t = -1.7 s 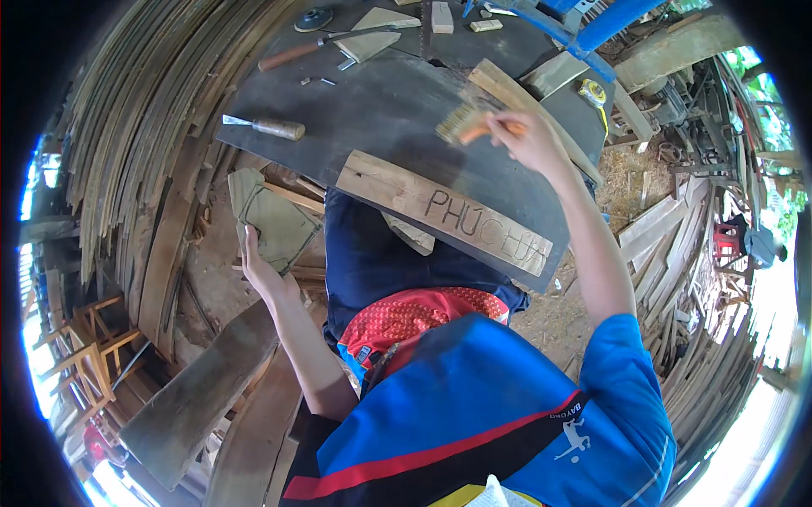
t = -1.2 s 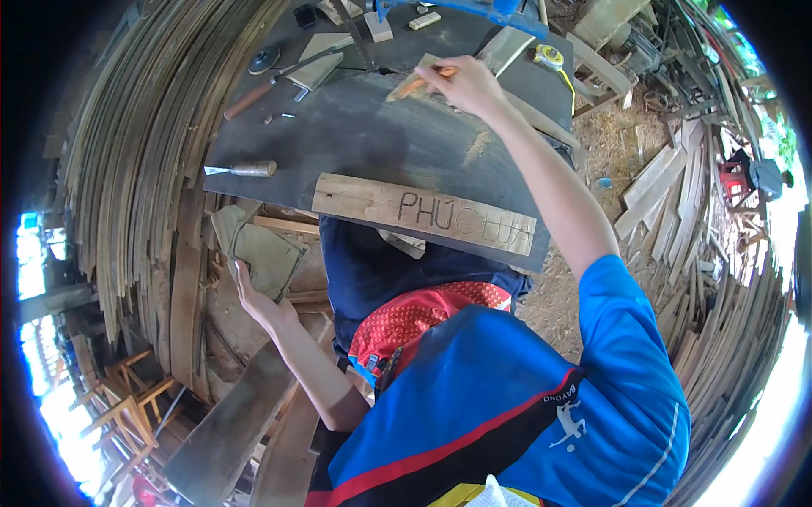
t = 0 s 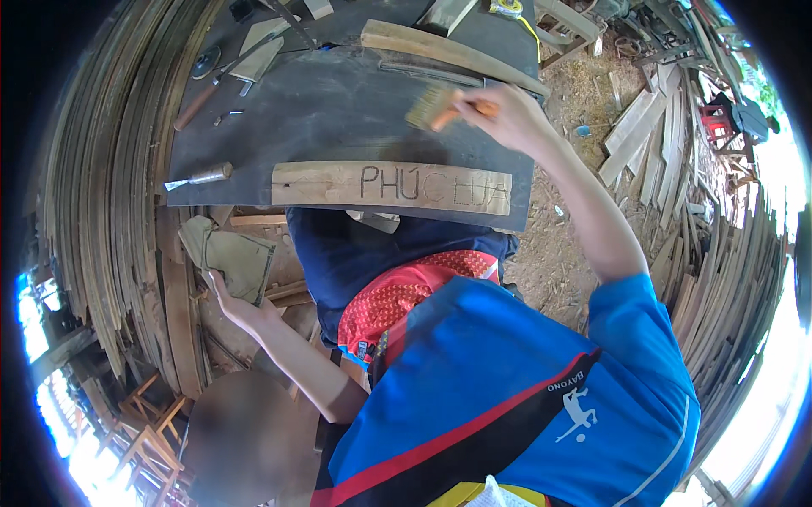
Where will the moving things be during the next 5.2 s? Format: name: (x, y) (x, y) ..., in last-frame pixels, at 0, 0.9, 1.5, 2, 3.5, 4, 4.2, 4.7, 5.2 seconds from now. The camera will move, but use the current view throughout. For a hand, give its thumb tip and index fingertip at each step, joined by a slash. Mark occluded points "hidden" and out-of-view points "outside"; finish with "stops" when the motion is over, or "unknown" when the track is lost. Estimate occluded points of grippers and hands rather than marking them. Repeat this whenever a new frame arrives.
paintbrush with orange handle: (445, 110) (333, 132) (578, 171) (533, 105) (525, 112) (390, 136) (389, 145) (403, 136) (403, 136)
wood block with drawn black lines: (230, 260) (222, 260) (289, 201) (304, 216) (307, 216) (304, 221) (309, 220) (302, 223) (302, 224)
hand saw with black handle: (425, 71) (425, 71) (425, 71) (425, 71) (425, 71) (425, 71) (425, 71) (425, 71) (452, 78)
left hand: (211, 273)/(215, 266) (202, 273)/(205, 261) (260, 203)/(250, 199) (277, 215)/(270, 210) (287, 222)/(283, 222) (282, 226)/(280, 226) (285, 227)/(284, 226) (282, 228)/(275, 229) (284, 228)/(280, 231)
right hand: (459, 107)/(459, 102) (343, 132)/(342, 134) (595, 169)/(596, 166) (556, 103)/(548, 107) (547, 89)/(540, 105) (416, 160)/(404, 140) (414, 190)/(399, 159) (513, 88)/(501, 69) (506, 86)/(501, 73)

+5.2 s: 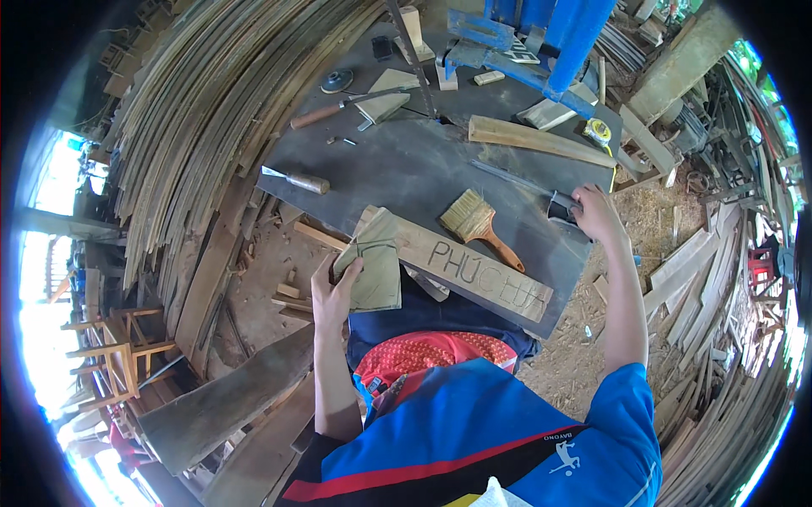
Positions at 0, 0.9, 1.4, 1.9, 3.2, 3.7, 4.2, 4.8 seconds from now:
wood block with drawn black lines: (373, 262) (392, 229) (427, 215) (431, 226) (441, 236) (444, 234) (434, 231) (424, 251)
hand saw with black handle: (535, 188) (534, 177) (472, 216) (457, 232) (463, 255) (468, 251) (480, 237) (469, 223)
left hand: (358, 259)/(352, 259) (381, 222)/(374, 227) (427, 213)/(404, 201) (429, 237)/(415, 219) (435, 242)/(421, 224) (441, 241)/(424, 223) (431, 240)/(411, 221) (419, 260)/(399, 241)
right hand: (577, 207)/(576, 194) (564, 226)/(570, 218) (506, 263)/(518, 267) (485, 279)/(497, 285) (492, 299)/(504, 306) (485, 302)/(497, 307) (504, 285)/(514, 283) (495, 240)/(504, 236)

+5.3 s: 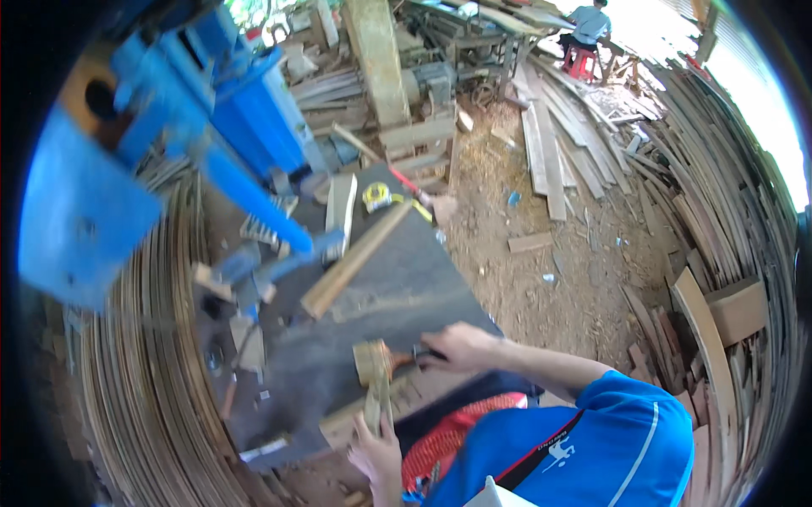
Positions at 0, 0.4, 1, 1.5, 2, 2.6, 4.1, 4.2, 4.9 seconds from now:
wood block with drawn black lines: (378, 401) (373, 390) (372, 390) (370, 396) (376, 390) (375, 386) (390, 389) (390, 389) (399, 389)
hand saw with black handle: (397, 361) (401, 350) (463, 471) (542, 393) (439, 331) (405, 366) (400, 383) stops
left hand: (384, 414)/(362, 413) (374, 401)/(354, 400) (378, 400)/(353, 398) (374, 403)/(349, 405) (380, 400)/(357, 401) (382, 401)/(360, 399) (393, 399)/(370, 392) (394, 399)/(372, 393) (401, 401)/(381, 393)
right hand: (424, 362)/(434, 347) (440, 387)/(448, 386) outside outside (466, 384)/(467, 400) (446, 395)/(454, 387) (444, 399)/(456, 391) (441, 399)/(453, 391) (447, 402)/(457, 394)

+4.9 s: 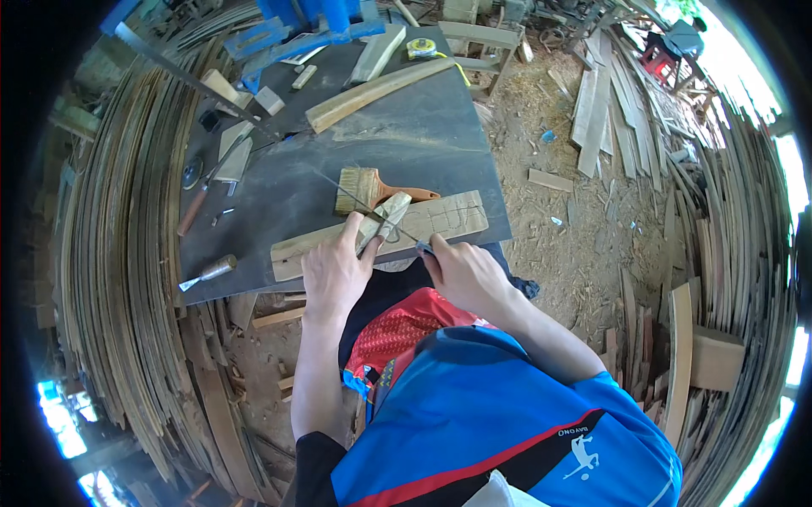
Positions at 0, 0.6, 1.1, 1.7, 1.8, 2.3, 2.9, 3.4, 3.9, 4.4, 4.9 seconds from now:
wood block with drawn black lines: (379, 223) (384, 227) (389, 231) (411, 168) (421, 154) (435, 140) (423, 129) (423, 125) (424, 127) (427, 126) (407, 126)
hand saw with black handle: (383, 219) (370, 210) (376, 210) (420, 152) (425, 137) (438, 125) (452, 144) (454, 142) (455, 146) (434, 116) (449, 135)
left hand: (377, 238)/(358, 221) (380, 241)/(361, 226) (386, 245)/(369, 229) (404, 180)/(400, 159) (413, 165)/(410, 143) (431, 149)/(417, 136) (427, 134)/(404, 125) (421, 134)/(405, 124) (424, 136)/(406, 124) (426, 138)/(410, 126) (416, 124)/(393, 110)
right hand: (429, 258)/(443, 254) (414, 254)/(431, 248) (421, 252)/(427, 251) (442, 193)/(453, 203) (450, 177)/(462, 186) (458, 166)/(468, 168) (478, 178)/(489, 183) (481, 174)/(490, 175) (481, 179)/(490, 183) (457, 150)/(466, 155) (480, 166)/(490, 175)

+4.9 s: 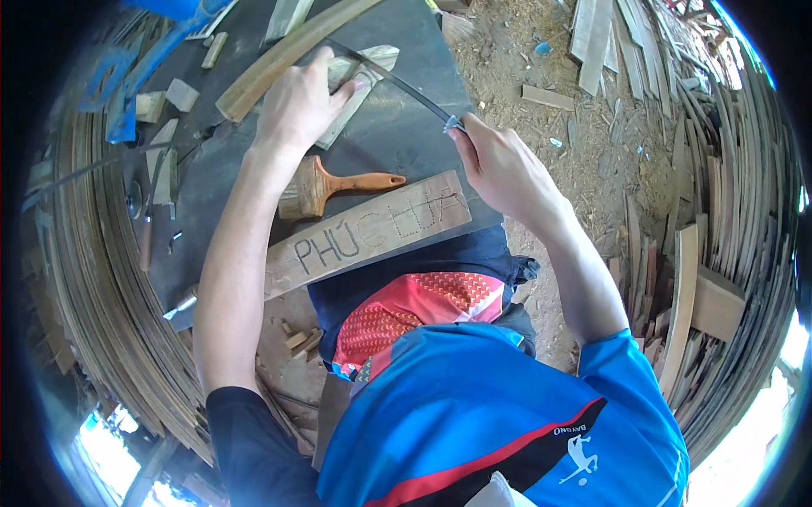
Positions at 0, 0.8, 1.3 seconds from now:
wood block with drawn black lines: (350, 84) (371, 82) (349, 121)
hand saw with black handle: (409, 91) (442, 67) (385, 114)
left hand: (361, 79)/(327, 66) (373, 96)/(343, 85) (354, 133)/(322, 119)
right hand: (456, 134)/(473, 142) (478, 131)/(483, 142) (432, 175)/(439, 185)

